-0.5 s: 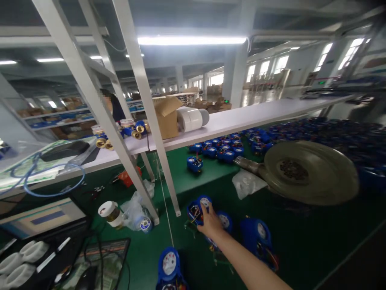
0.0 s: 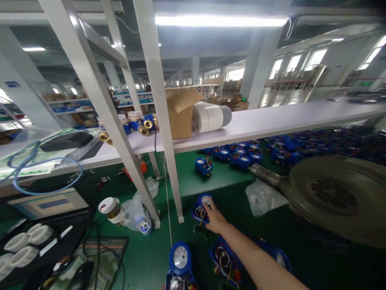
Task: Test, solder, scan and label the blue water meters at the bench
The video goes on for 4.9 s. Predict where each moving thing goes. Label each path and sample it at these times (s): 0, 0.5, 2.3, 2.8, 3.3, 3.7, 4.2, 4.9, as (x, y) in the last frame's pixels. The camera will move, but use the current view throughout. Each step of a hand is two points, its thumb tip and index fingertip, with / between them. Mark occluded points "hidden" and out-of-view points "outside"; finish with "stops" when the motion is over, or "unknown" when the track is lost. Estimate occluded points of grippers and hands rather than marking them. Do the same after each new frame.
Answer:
blue water meter with loose wires: (203, 209) (193, 179) (199, 178) stops
blue water meter with loose wires: hidden (194, 229) (196, 211) (196, 211) (196, 211) (195, 208) (194, 206) (196, 203)
small blue and white solder spool: (145, 227) (145, 227) (145, 233) (151, 258) (203, 239) (224, 209) (216, 208) (240, 207)
right hand: (208, 226)/(203, 203) (195, 185)/(193, 176) unknown

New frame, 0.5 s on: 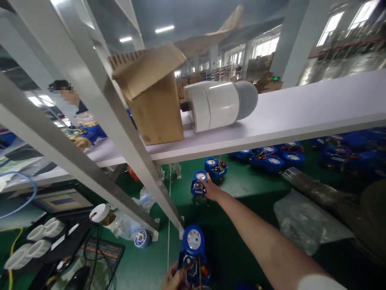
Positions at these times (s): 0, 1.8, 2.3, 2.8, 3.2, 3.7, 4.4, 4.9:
blue water meter with loose wires: (200, 184) (208, 184) stops
blue water meter with loose wires: (194, 254) (200, 226) (200, 226) (200, 226) (199, 223) stops
blue water meter with loose wires: outside outside outside outside outside outside outside (239, 262)
small blue and white solder spool: (142, 238) (139, 246) (142, 278) (199, 288) (238, 230) (226, 227) (263, 229) (261, 228)
left hand: (186, 261)/(186, 256) (145, 252)/(134, 245) (144, 282)/(139, 270) outside/(193, 258) (200, 251)/(192, 226) (195, 246)/(189, 227) outside/(207, 272) unknown

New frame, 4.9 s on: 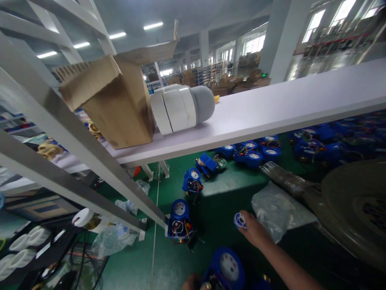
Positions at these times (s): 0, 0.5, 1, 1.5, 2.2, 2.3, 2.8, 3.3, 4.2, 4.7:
blue water meter with loose wires: (218, 253) (213, 221) (212, 214) (215, 212) (216, 218) (217, 216) (214, 217) (210, 217) (220, 210) (220, 214)
blue water meter with loose wires: outside outside outside outside outside outside outside (255, 244) (246, 208) (246, 208)
small blue and white solder spool: (240, 220) (234, 217) (245, 216) (250, 212) (248, 226) (253, 243) outside stops
right hand: (243, 227)/(240, 213) (233, 222)/(231, 211) (243, 217)/(244, 211) (254, 231)/(246, 218) (244, 226)/(243, 221) (253, 245)/(251, 237) outside (250, 250)/(261, 223) (324, 265)/(326, 257) (241, 242)/(236, 220)

